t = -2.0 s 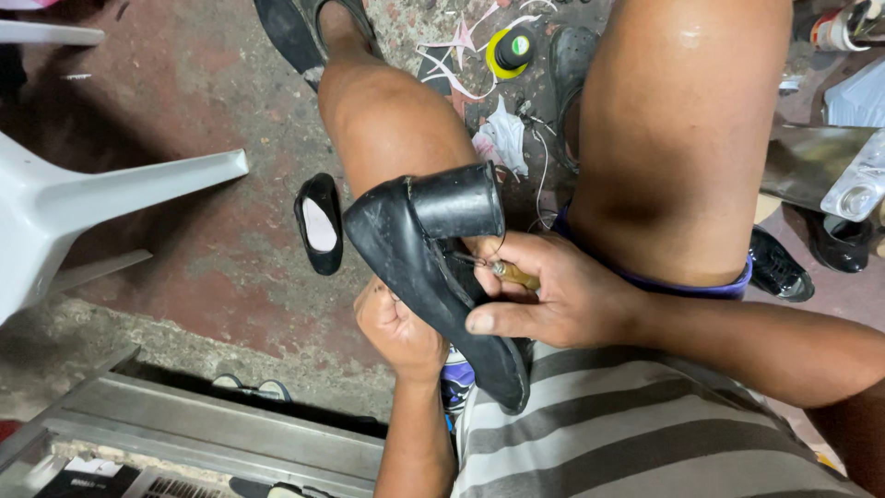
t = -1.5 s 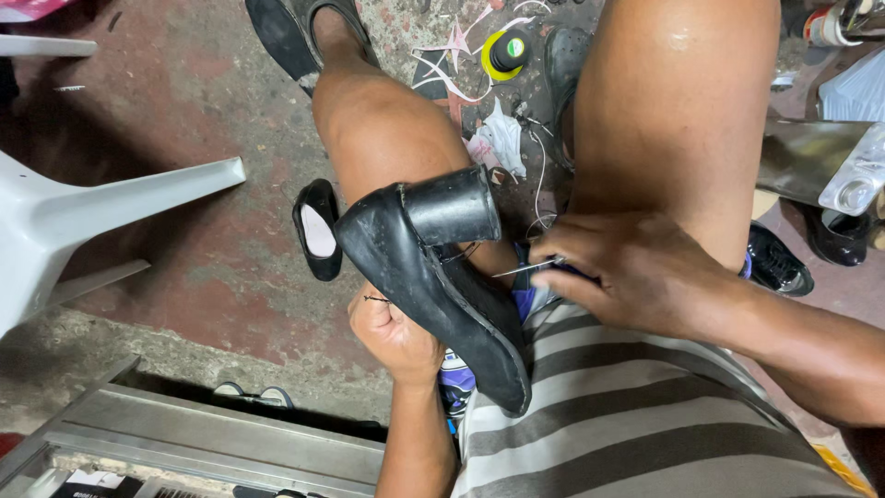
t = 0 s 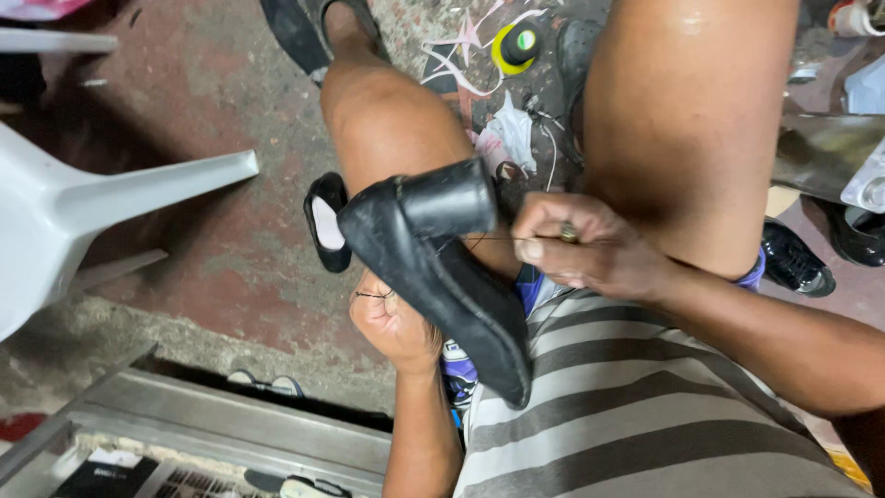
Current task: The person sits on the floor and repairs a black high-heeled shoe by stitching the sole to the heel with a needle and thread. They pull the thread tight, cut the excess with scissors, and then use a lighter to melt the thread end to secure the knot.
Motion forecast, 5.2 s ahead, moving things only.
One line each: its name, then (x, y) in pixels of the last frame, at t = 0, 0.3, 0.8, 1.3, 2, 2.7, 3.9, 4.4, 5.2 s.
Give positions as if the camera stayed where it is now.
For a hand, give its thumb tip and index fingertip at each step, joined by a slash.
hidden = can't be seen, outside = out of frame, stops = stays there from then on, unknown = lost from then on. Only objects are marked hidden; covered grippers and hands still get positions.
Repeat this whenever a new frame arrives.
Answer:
black high-heeled shoe: (431, 270) (437, 271) (438, 271) (449, 273) (447, 256) (444, 274) (440, 269) (514, 266) (506, 285)
wooden-handled stitching awl: (567, 231) (592, 252) (668, 221) (592, 259) (605, 234) (619, 209) (541, 255) (547, 248) (557, 238)
black stitching thread: (491, 239) (497, 244) (517, 234) (494, 238) (496, 235) (498, 231) hidden (486, 258) (469, 262)
left hand: (405, 261)/(421, 271) (402, 276)/(395, 302) (429, 261)/(419, 254) (432, 256)/(404, 290) (401, 244)/(381, 278) (417, 279)/(415, 260) (431, 257)/(412, 268) (416, 279)/(406, 277) (327, 323)/(309, 288)
right hand: (526, 251)/(530, 256) (547, 264)/(531, 263) (622, 220)/(613, 242) (544, 268)/(556, 290) (550, 228)/(555, 243) (579, 213)/(580, 240) (512, 281)/(528, 277) (535, 233)/(484, 210) (541, 281)/(498, 228)

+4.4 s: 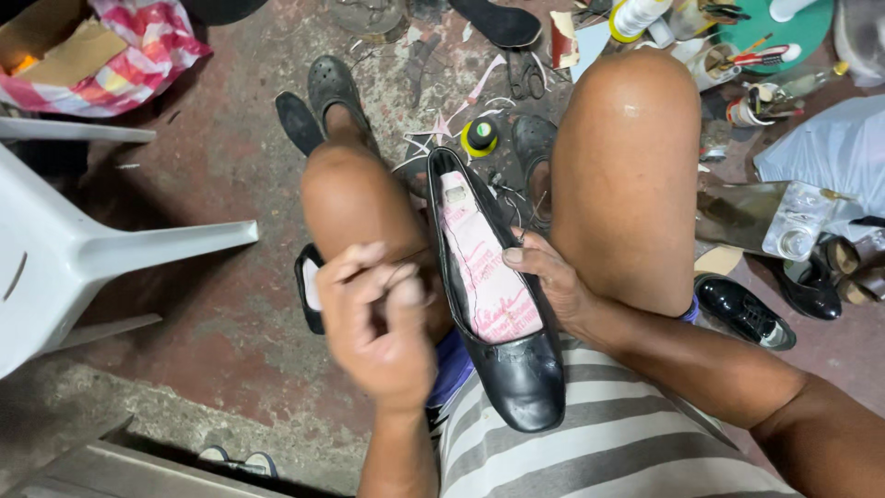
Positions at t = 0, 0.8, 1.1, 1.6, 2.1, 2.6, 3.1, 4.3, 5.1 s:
black high-heeled shoe: (494, 288) (487, 302) (481, 285) (479, 294) (473, 287) (452, 313) (421, 285) (445, 292) (475, 337)
wooden-handled stitching awl: (520, 267) (529, 262) (517, 286) (695, 288) (654, 277) (652, 255) (635, 237) hidden hidden
large metal scissors: (526, 72) (526, 72) (526, 72) (526, 72) (526, 72) (526, 72) (526, 72) (543, 75) (602, 94)
black stitching thread: (470, 284) (478, 274) (518, 262) (590, 267) (554, 273) (569, 263) (653, 199) stops
left hand: (409, 278)/(401, 276) (335, 309)/(324, 276) (481, 274)/(460, 250) (450, 284)/(458, 275) (471, 282)/(472, 283) (443, 291)/(437, 277) (405, 306)/(395, 271) outside (468, 312)/(479, 308)
right hand: (509, 257)/(468, 241) (515, 296)/(480, 255) (496, 317)/(495, 283) (671, 274)/(657, 304) (608, 265)/(630, 297) (619, 244)/(601, 273) (623, 227)/(618, 222) (512, 98)/(519, 89) (595, 112)/(586, 122)

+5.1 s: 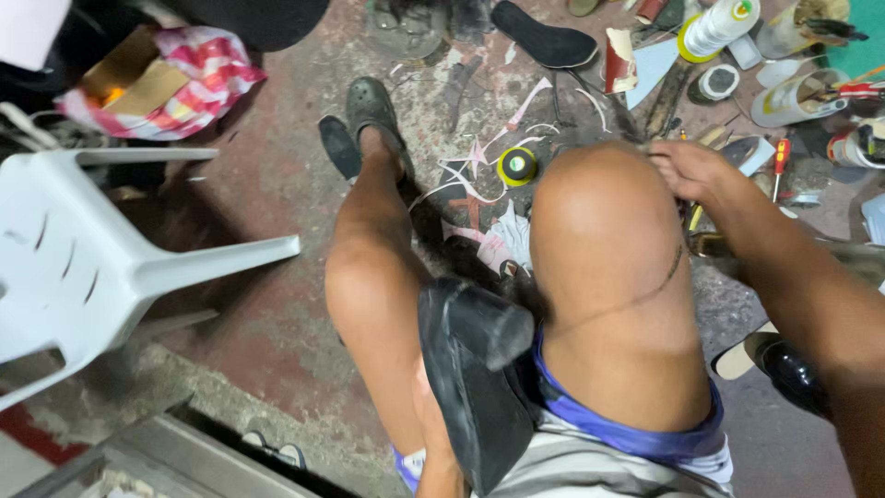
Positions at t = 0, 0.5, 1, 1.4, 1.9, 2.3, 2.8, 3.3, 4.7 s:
black high-heeled shoe: (473, 380) (409, 440) (338, 477) (319, 465) (395, 381) (419, 332) (412, 336) (408, 332) (375, 374)
large metal scissors: (639, 141) (794, 312) (540, 445) (469, 444) (435, 470) (463, 417) (412, 410) (393, 408) (438, 301)
black stitching thread: (636, 297) (636, 297) (636, 297) (636, 297) (451, 313) (358, 321) (352, 319) (350, 315) hidden
left hand: (469, 356)/(481, 352) (402, 420)/(420, 411) (330, 448)/(345, 439) (304, 439)/(315, 431) (385, 375)/(368, 378) (426, 344)/(410, 341) (401, 336)/(400, 336) (396, 334)/(395, 337) (349, 408)/(381, 334)
right hand: (644, 147)/(633, 157) (822, 321)/(776, 334) (579, 438)/(566, 406) (540, 422)/(535, 410) (537, 471)/(546, 452) (552, 443)/(560, 444) (499, 420)/(514, 447) (481, 421)/(499, 451) (487, 311)/(477, 264)

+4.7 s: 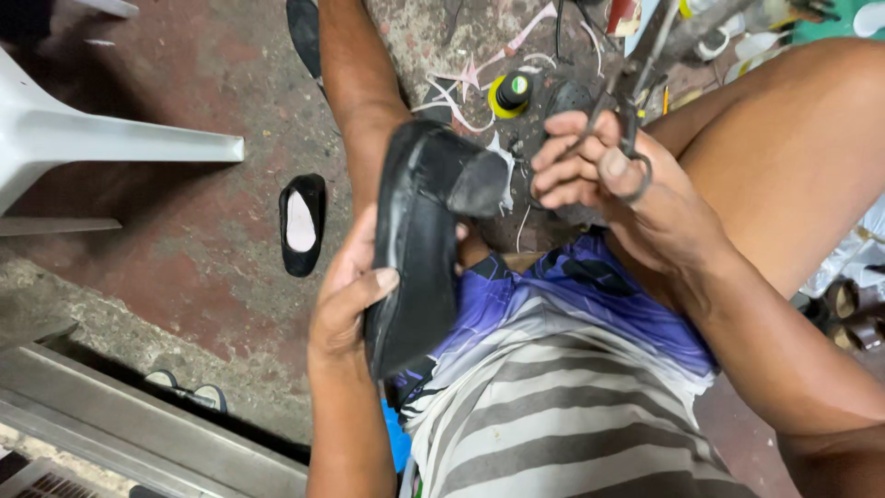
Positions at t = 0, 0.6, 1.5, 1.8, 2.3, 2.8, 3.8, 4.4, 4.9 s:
black high-heeled shoe: (419, 242) (499, 265) (493, 245) (499, 253) (471, 279) (449, 271) (435, 267) (436, 267) (440, 262)
large metal scissors: (639, 86) (584, 102) (544, 128) (551, 130) (532, 139) (533, 131) (477, 277) (475, 276) hidden
left hand: (392, 275)/(421, 200) (498, 277)/(510, 221) (492, 274)/(475, 253) (495, 294)/(489, 253) (456, 247)/(432, 210) (424, 224)/(421, 224) (388, 206)/(402, 216) (376, 205)/(398, 220) (462, 252)/(393, 182)
right hand: (608, 157)/(553, 128) (544, 176)/(527, 144) (510, 188)/(521, 153) (512, 187)/(519, 157) (494, 186)/(492, 203) (492, 157)/(498, 165) (523, 296)/(546, 333) (503, 303)/(531, 328) (700, 268)/(728, 267)

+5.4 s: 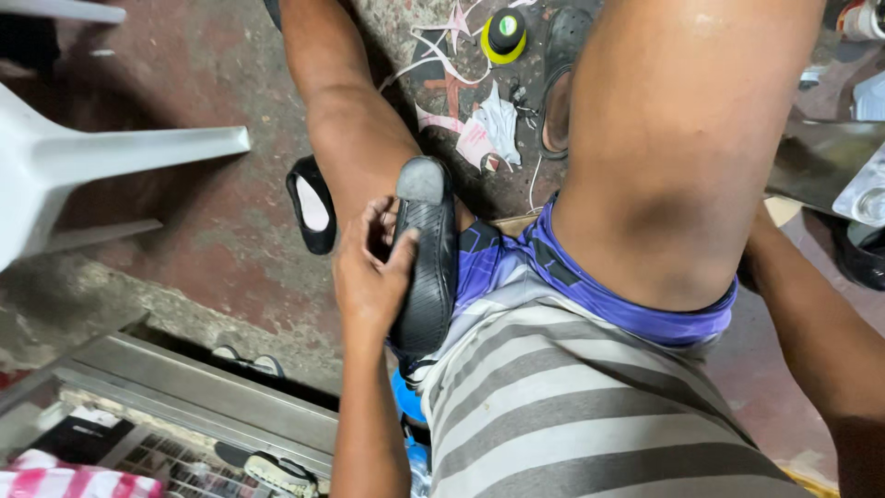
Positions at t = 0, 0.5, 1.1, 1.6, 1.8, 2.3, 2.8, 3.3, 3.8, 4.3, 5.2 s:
black high-heeled shoe: (426, 256) (431, 248) (420, 210) (361, 158) (418, 140) (423, 122) (407, 133) (398, 96) (390, 96) (445, 98) (420, 106)
left hand: (423, 236)/(387, 202) (430, 245)/(417, 221) (380, 199)/(400, 165) (409, 199)/(359, 148) (402, 191)/(381, 172) (269, 184)/(225, 138) (389, 138)/(364, 112) (476, 144)/(455, 125) (462, 146)/(458, 120) (465, 140)/(468, 124) (428, 123)/(438, 101)
right hand: (684, 121)/(701, 146) (629, 162)/(643, 175) (628, 195)/(637, 203) (790, 114)/(788, 120) (696, 156)/(737, 73) (515, 173)/(511, 105) (496, 199)/(486, 109) (491, 171)/(484, 95) (509, 151)/(464, 117) (490, 149)/(494, 126) (501, 141)/(474, 139)

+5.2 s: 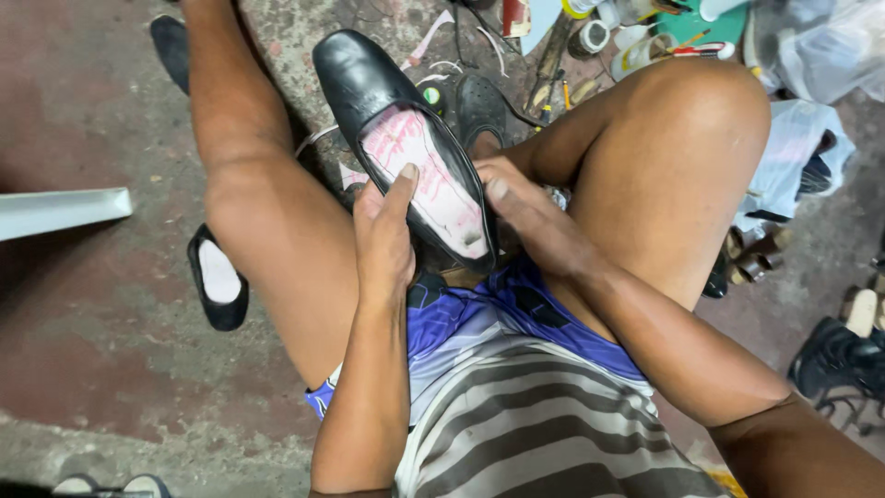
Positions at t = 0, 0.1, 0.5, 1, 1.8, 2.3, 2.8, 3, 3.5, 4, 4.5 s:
black high-heeled shoe: (408, 155) (395, 146) (384, 158) (410, 167) (396, 200) (390, 205) (387, 191) (393, 183) (371, 199) (372, 207) (406, 210)
red lighter: hidden hidden hidden hidden (565, 147) (565, 147) (565, 147) (565, 147) (565, 147) (565, 154) (602, 126)
left hand: (410, 170)/(417, 150) (401, 174)/(407, 150) (411, 204)/(405, 157) (419, 193)/(385, 163) (355, 140)/(372, 126) outside outside outside (328, 150)/(330, 150) (340, 177)/(343, 175) (345, 162)/(372, 161)
right hand: (496, 189)/(459, 186) (511, 163)/(459, 166) (519, 159)/(464, 158) (598, 151)/(484, 173) (547, 154)/(497, 160) (500, 181)/(488, 182) (532, 197)/(538, 199) (525, 206)/(529, 207) (559, 184)/(564, 183) (566, 154)/(569, 148) (619, 128)/(620, 128)

